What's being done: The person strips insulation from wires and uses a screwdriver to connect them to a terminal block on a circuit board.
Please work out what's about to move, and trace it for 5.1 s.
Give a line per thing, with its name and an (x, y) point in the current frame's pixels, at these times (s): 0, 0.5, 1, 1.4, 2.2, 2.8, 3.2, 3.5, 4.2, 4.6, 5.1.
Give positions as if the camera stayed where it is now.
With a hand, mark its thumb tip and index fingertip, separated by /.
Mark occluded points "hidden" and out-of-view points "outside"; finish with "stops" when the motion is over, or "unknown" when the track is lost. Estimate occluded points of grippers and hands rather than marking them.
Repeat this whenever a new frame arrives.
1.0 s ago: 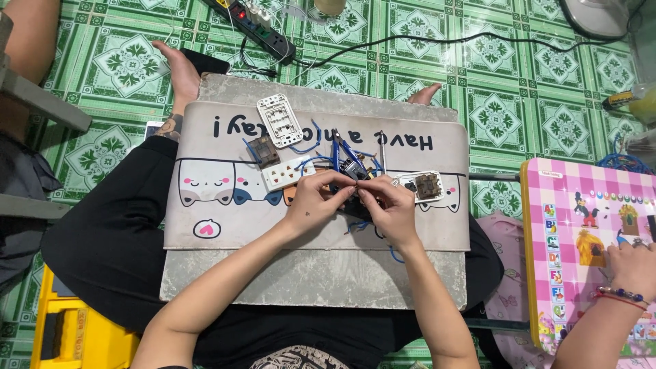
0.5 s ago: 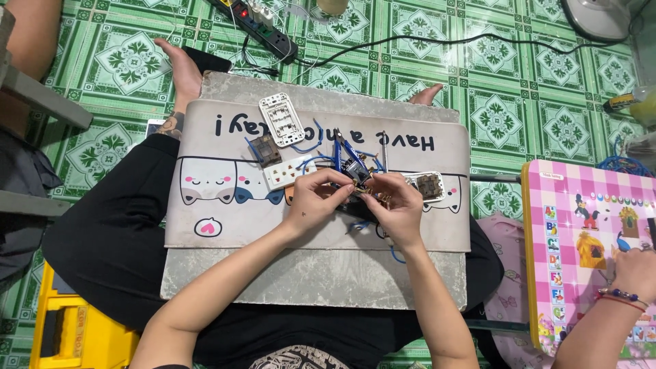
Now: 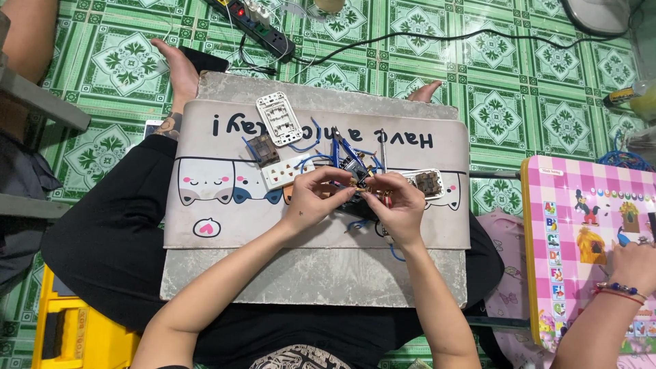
brass contact strip: (362, 189) (362, 189) (362, 189) (362, 191) (363, 193) (363, 192) (362, 193) (361, 192) (362, 191) (358, 187) (357, 203)
left hand: (354, 189)/(353, 174) (353, 187)/(356, 176) (353, 186)/(356, 174) (353, 187)/(357, 177) (354, 190)/(357, 174) (357, 192)/(361, 177) (349, 190)/(359, 191) (348, 192)/(357, 193) (354, 189)/(357, 190) (350, 184)/(355, 180) (341, 205)/(343, 207)
right hand: (361, 193)/(373, 175) (361, 193)/(371, 180) (363, 193)/(373, 181) (364, 195)/(374, 185) (366, 195)/(377, 186) (366, 194)/(376, 185) (364, 194)/(376, 184) (366, 195)/(375, 185) (364, 194)/(374, 188) (366, 191)/(373, 178) (371, 210)/(362, 203)

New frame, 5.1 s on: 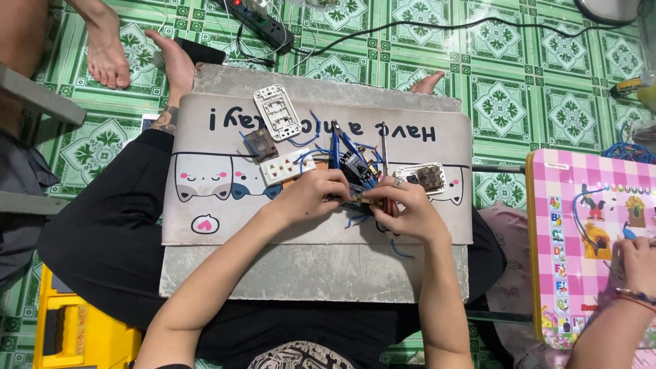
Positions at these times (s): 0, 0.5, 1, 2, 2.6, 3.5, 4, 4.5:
brass contact strip: (358, 199) (355, 201) (353, 201) (358, 203) (362, 205) (360, 190) (357, 186) (348, 188)
black plastic socket housing: (354, 196) (354, 196) (354, 196) (354, 196) (360, 198) (363, 176) (359, 175) (347, 178)
left hand: (341, 200)/(343, 202) (338, 199)/(340, 198) (338, 199)/(341, 198) (345, 203)/(342, 198) (350, 209)/(346, 197) (353, 190)/(356, 186) (357, 194)/(354, 161) (355, 188)/(350, 173)
right hand: (372, 205)/(363, 199) (371, 212)/(366, 201) (368, 214)/(364, 200) (367, 216)/(366, 201) (368, 215)/(372, 201) (377, 197)/(386, 161) (374, 194)/(384, 159) (372, 194)/(379, 165)

